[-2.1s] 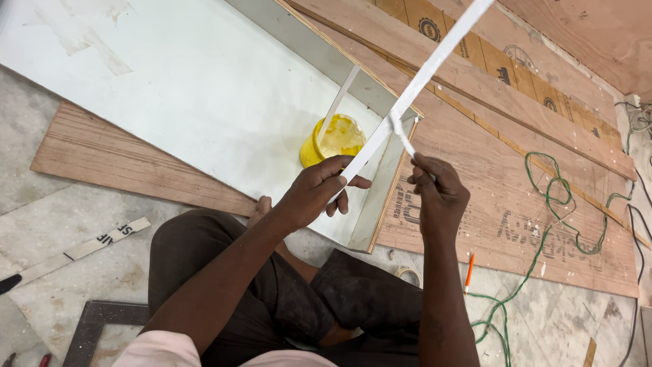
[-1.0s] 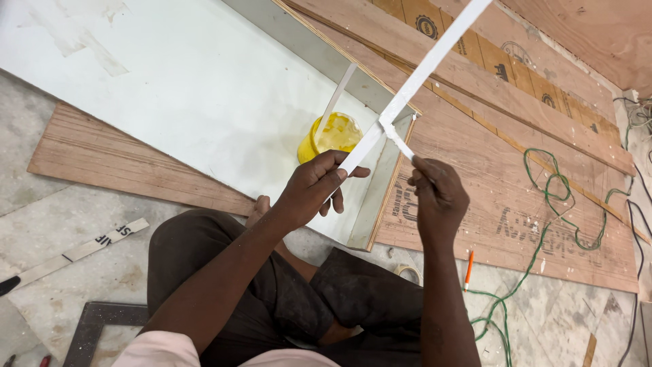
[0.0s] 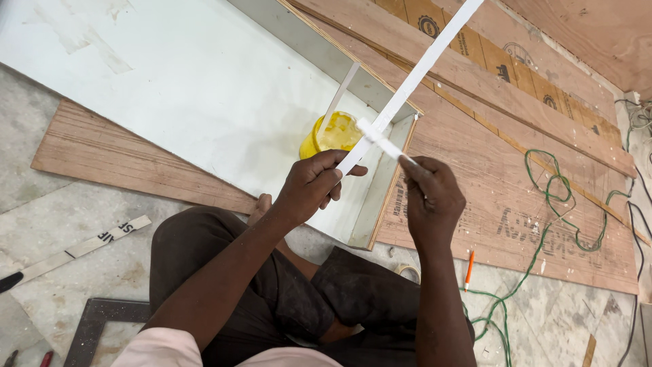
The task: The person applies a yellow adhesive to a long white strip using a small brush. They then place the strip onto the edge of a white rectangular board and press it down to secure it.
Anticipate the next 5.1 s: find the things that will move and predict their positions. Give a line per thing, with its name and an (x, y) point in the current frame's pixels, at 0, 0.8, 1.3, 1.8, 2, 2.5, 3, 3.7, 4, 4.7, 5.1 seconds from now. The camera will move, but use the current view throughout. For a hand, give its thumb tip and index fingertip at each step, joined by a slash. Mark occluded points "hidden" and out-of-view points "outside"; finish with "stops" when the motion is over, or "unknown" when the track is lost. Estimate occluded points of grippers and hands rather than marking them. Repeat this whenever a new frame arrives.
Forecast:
long white laminate strip: (407, 88) (404, 89) (398, 92) (410, 90) (415, 87) (409, 89) (407, 90) (402, 88) (404, 88) (385, 91) (390, 91)
small white glue spreader stick: (390, 149) (416, 125) (383, 157) (404, 149) (394, 147) (388, 155) (390, 156) (399, 151) (378, 160) (383, 165) (363, 159)
left hand: (337, 173)/(354, 157) (333, 175)/(354, 160) (335, 170)/(351, 161) (331, 172)/(344, 162) (334, 167)/(348, 156) (330, 170)/(345, 153) (331, 170)/(345, 152) (332, 169)/(344, 151) (333, 165)/(343, 148) (323, 177)/(340, 144) (325, 178)/(341, 148)
right hand: (410, 174)/(404, 160) (427, 150)/(427, 138) (388, 179)/(390, 167) (415, 176)/(416, 165) (406, 171)/(405, 158) (392, 176)/(394, 164) (407, 184)/(406, 171) (405, 178)/(405, 164) (391, 184)/(389, 171) (396, 190)/(395, 178) (383, 184)/(380, 171)

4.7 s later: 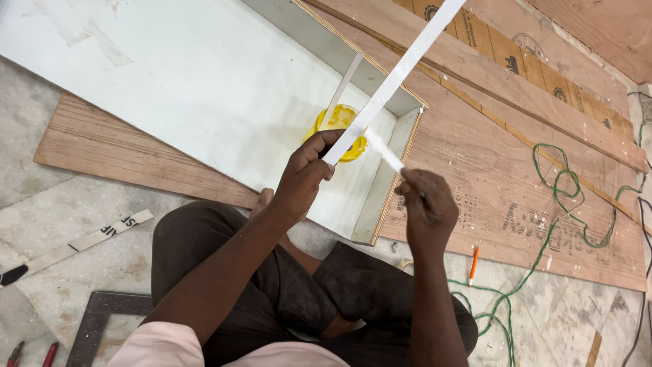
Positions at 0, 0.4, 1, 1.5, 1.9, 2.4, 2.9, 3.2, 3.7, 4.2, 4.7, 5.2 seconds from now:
long white laminate strip: (392, 82) (398, 82) (387, 83) (388, 93) (376, 96) (348, 107) (311, 112) (317, 112) (362, 113) (367, 113) (331, 118) (315, 119)
small white glue spreader stick: (390, 158) (369, 152) (391, 169) (402, 180) (404, 190) (397, 195) (369, 197) (375, 195) hidden hidden hidden hidden
left hand: (329, 171)/(346, 137) (331, 172)/(347, 141) (330, 172)/(345, 138) (356, 186)/(358, 163) (362, 188)/(360, 163) (331, 149)/(347, 137) (306, 130)/(319, 122) (307, 132)/(332, 139) (342, 183)/(371, 158) (344, 182)/(374, 166) (323, 140)/(335, 133) (312, 132)/(321, 127)
right hand: (403, 184)/(403, 171) (390, 177)/(387, 164) (405, 192)/(406, 179) (378, 190)/(373, 186) (372, 190)/(369, 191) (365, 197)/(371, 199) (345, 203)/(351, 205) (350, 201)/(356, 202) (383, 192)/(390, 193) (398, 191)/(403, 192) (357, 205)/(362, 206) (340, 208)/(342, 208)

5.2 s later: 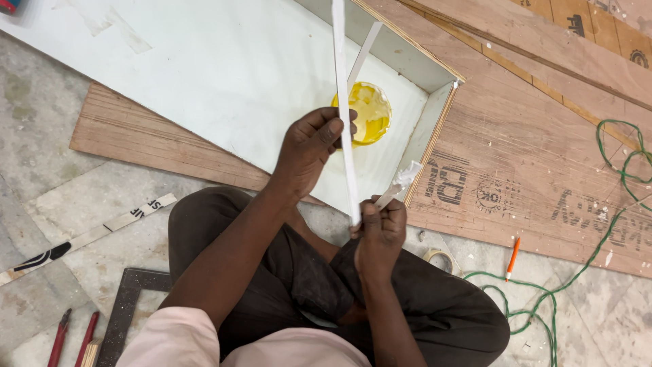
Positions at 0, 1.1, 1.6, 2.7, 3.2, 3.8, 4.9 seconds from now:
long white laminate strip: (343, 106) (313, 73) (325, 73) (367, 85) (367, 87) (372, 82) (367, 92)
small white glue spreader stick: hidden hidden (413, 130) (404, 171) (418, 166) (391, 166) (398, 169)
left hand: (337, 122)/(350, 115) (307, 99)/(319, 93) (320, 83)/(335, 77) (354, 90)/(377, 91) (358, 93)/(376, 88) (365, 100)/(374, 89) (354, 92)/(377, 93)
right hand: (370, 204)/(373, 202) (368, 109)/(362, 107) (431, 144)/(428, 137) (420, 185)/(421, 173) (449, 180)/(448, 171) (417, 174)/(403, 166) (417, 181)/(419, 168)

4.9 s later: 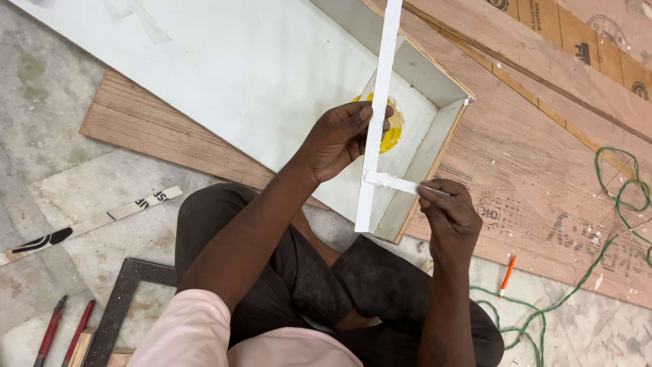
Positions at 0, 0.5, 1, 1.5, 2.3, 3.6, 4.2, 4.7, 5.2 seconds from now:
long white laminate strip: (379, 108) (381, 110) (381, 110) (375, 117) (373, 117) (362, 116) stops
small white glue spreader stick: (402, 186) (409, 176) (397, 181) (390, 198) (390, 196) (387, 219) (409, 231) (390, 217) (412, 214)
left hand: (367, 107)/(388, 110) (370, 113)/(389, 115) (369, 114)/(387, 115) (365, 111)/(384, 113) (364, 110)/(382, 112) (352, 103)/(369, 103) (351, 102)/(367, 99) (355, 108)/(373, 106) (353, 105)/(371, 103)
right hand: (420, 199)/(424, 187) (428, 191)/(428, 178) (416, 194)/(414, 184) (405, 213)/(405, 202) (410, 208)/(407, 198) (399, 230)/(397, 220) (428, 238)/(423, 227) (406, 220)/(401, 212) (426, 227)/(425, 218)

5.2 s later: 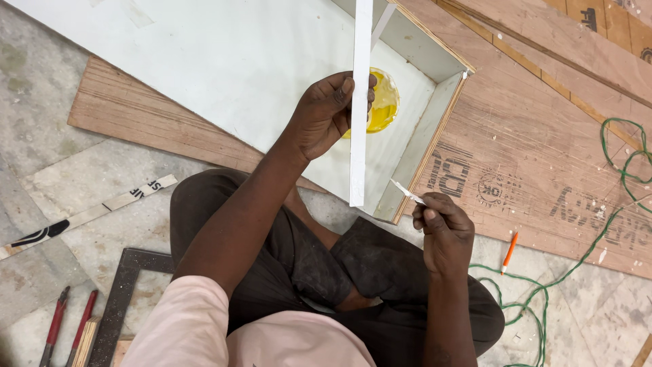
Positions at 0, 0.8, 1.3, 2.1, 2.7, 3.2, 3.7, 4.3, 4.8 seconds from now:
small white glue spreader stick: (414, 197) (390, 191) (395, 163) (388, 186) (388, 211) (395, 199) (408, 208) (383, 191) (407, 196)
left hand: (350, 81)/(370, 79) (353, 84)/(373, 87) (357, 88)/(377, 92) (356, 87)/(375, 90) (351, 83)/(368, 83) (350, 82)/(370, 85) stops
right hand: (428, 210)/(427, 201) (405, 202)/(407, 191) (408, 173)/(409, 163) (405, 199)/(403, 188) (403, 222)/(402, 212) (408, 212)/(409, 200) (422, 219)/(422, 209) (393, 201)/(394, 192) (416, 207)/(417, 197)

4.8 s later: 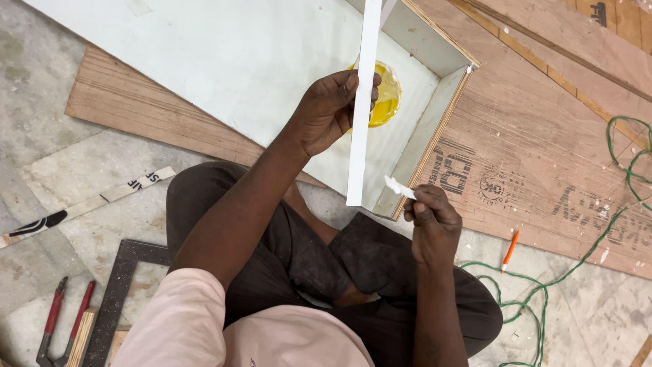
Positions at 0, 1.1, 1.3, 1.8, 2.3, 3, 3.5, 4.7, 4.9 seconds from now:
small white glue spreader stick: (407, 193) (399, 202) (404, 192) (396, 167) (397, 199) (377, 226) (402, 213) (390, 195) (377, 222)
left hand: (354, 78)/(375, 79) (352, 83)/(374, 82) (355, 88)/(377, 88) (361, 95)/(380, 91) (360, 89)/(379, 89) (357, 85)/(376, 85) stops
right hand: (417, 204)/(418, 194) (410, 214)/(410, 204) (420, 205)/(420, 197) (418, 180)/(407, 172) (417, 206)/(412, 198) (405, 235)/(393, 226) (416, 222)/(419, 214) (408, 209)/(407, 199) (397, 230)/(394, 224)

